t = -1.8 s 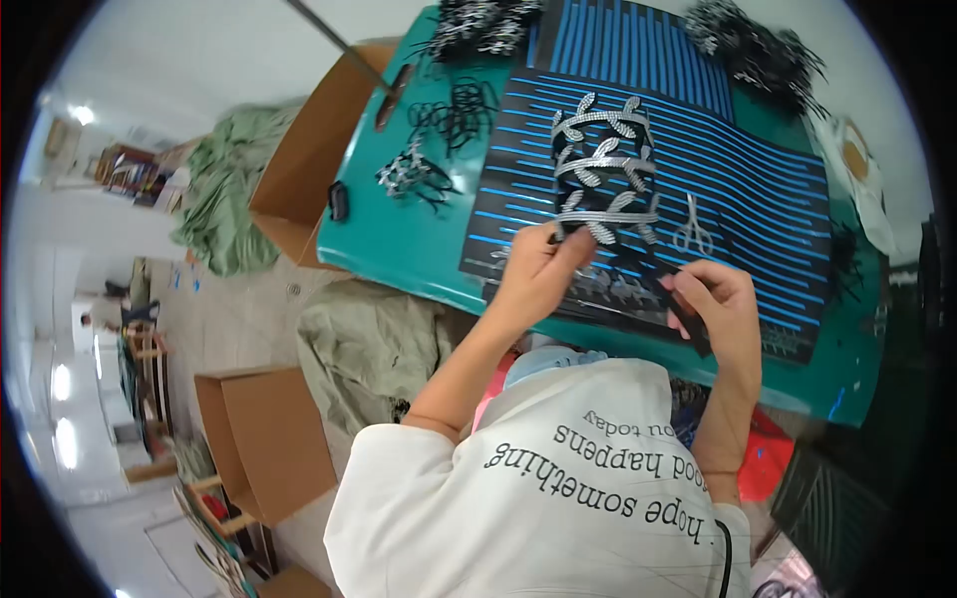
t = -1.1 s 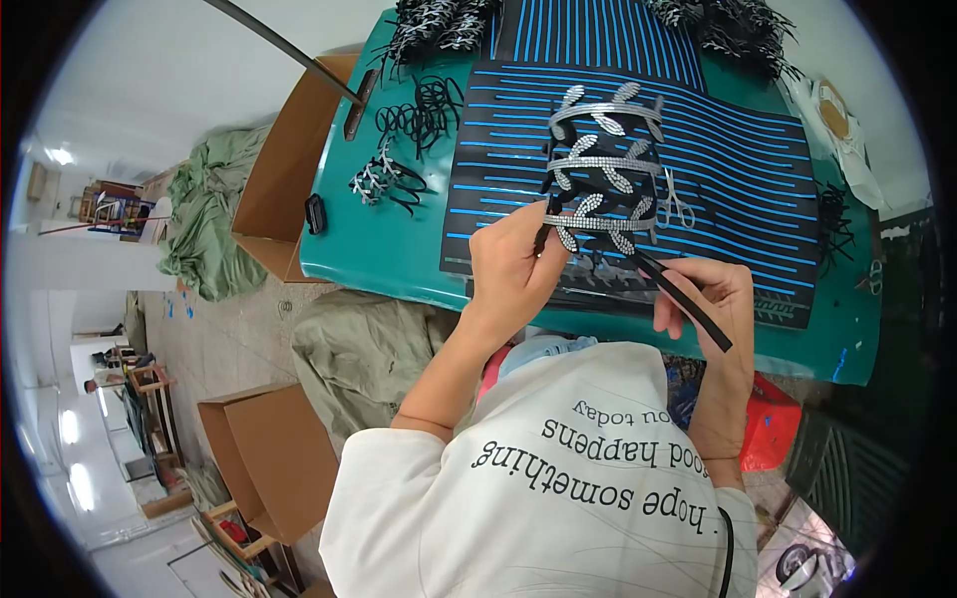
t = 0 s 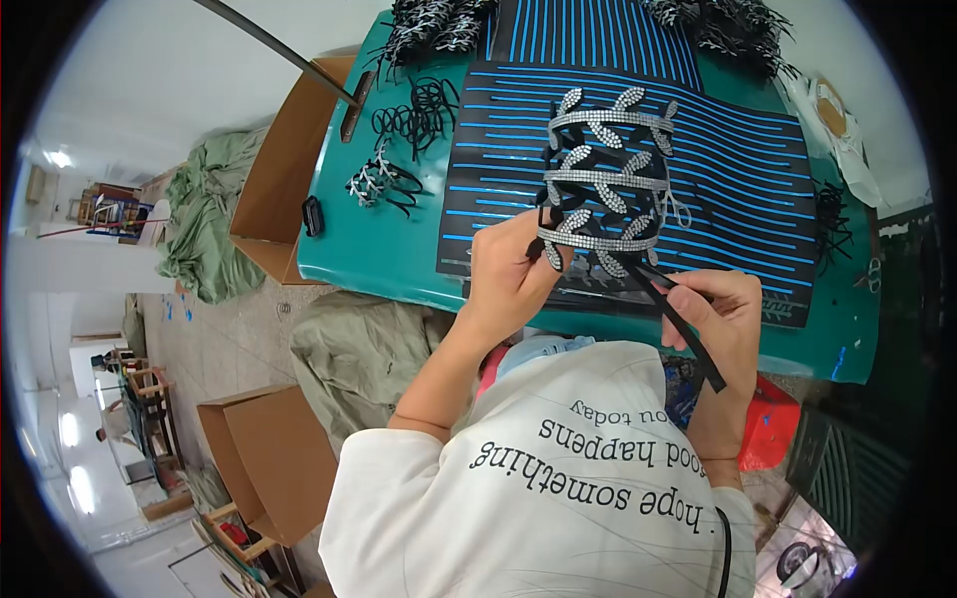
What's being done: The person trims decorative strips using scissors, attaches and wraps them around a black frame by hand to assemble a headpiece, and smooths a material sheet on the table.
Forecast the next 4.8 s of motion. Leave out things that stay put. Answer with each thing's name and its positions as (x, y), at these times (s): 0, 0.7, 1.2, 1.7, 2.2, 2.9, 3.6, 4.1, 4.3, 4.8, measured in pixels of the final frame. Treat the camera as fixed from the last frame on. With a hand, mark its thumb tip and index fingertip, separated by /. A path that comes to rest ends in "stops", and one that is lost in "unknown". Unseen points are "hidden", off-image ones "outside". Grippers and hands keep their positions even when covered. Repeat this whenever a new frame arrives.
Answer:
coiled black strap with silver rhinestone leaves: (604, 184) (636, 229) (638, 259) (644, 260) (644, 254) (627, 172) (463, 139) (422, 138) (413, 114) (437, 69)
left hand: (566, 238)/(564, 241) (604, 260)/(575, 278) (612, 279)/(579, 293) (615, 281)/(583, 295) (624, 241)/(615, 232) (547, 177)/(574, 191) (414, 170)/(434, 160) (389, 132)/(419, 124) (362, 141)/(388, 132) (353, 203)/(357, 200)
right hand: (671, 293)/(660, 281) (668, 285)/(668, 249) (655, 228)/(652, 211) (656, 221)/(654, 202) (647, 190)/(652, 174) (720, 165)/(698, 150) (453, 154)/(481, 102) (413, 164)/(440, 105) (405, 138)/(426, 90) (432, 85)/(455, 46)

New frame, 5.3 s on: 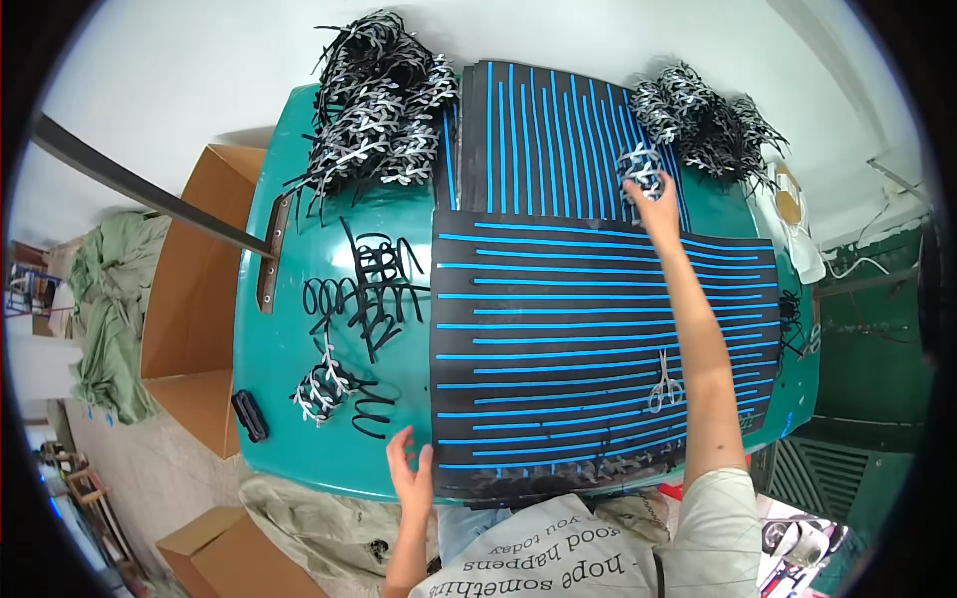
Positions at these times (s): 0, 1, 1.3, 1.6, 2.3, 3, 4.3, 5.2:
silver scissors: (665, 386) (661, 377) (648, 373) (596, 332) stops
flat silver leaf trim strip: hidden (558, 482) (558, 482) (558, 482) (558, 482) (558, 482) (606, 459) (731, 446)
left hand: (425, 448)/(406, 431) (442, 454)/(447, 449) (440, 457)/(446, 452) (439, 456)/(444, 449) (438, 456)/(441, 451) (438, 469)/(446, 467) (518, 440)/(510, 416) (550, 441)/(539, 422)
right hand: (626, 184)/(658, 175) (662, 383)/(676, 368) (642, 383)/(657, 370) (604, 445)/(619, 426) (676, 378)/(686, 362) (456, 497)/(466, 488) (705, 441)/(700, 457) (729, 435)/(732, 425)

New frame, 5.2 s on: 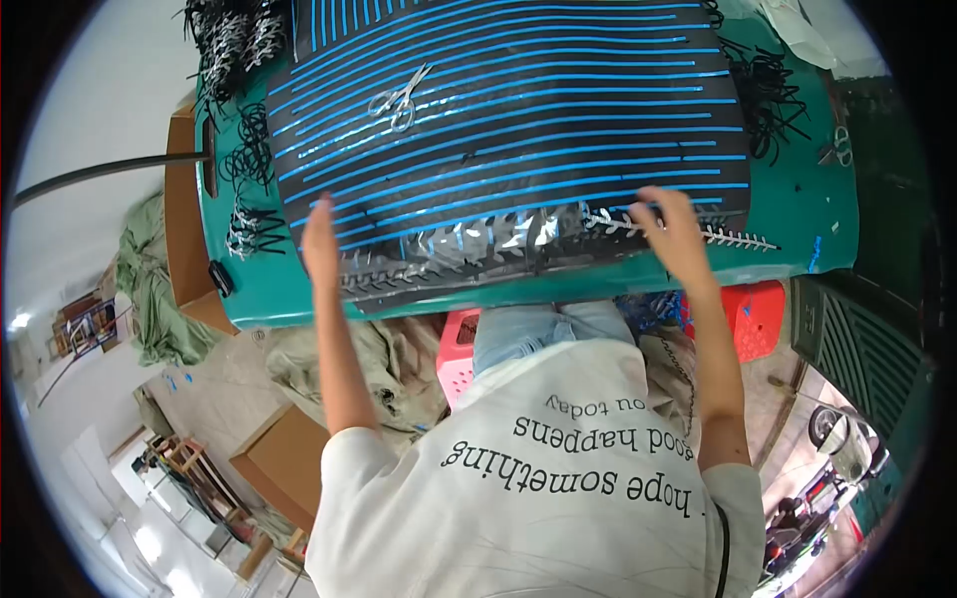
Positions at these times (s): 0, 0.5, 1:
flat silver leaf trim strip: (665, 229) (730, 210) (828, 250)
left hand: (341, 204)/(344, 191) (577, 177)/(559, 144) (537, 158)/(544, 140)
right hand: (648, 205)/(655, 191) (781, 216)/(785, 227) (878, 262)/(877, 279)

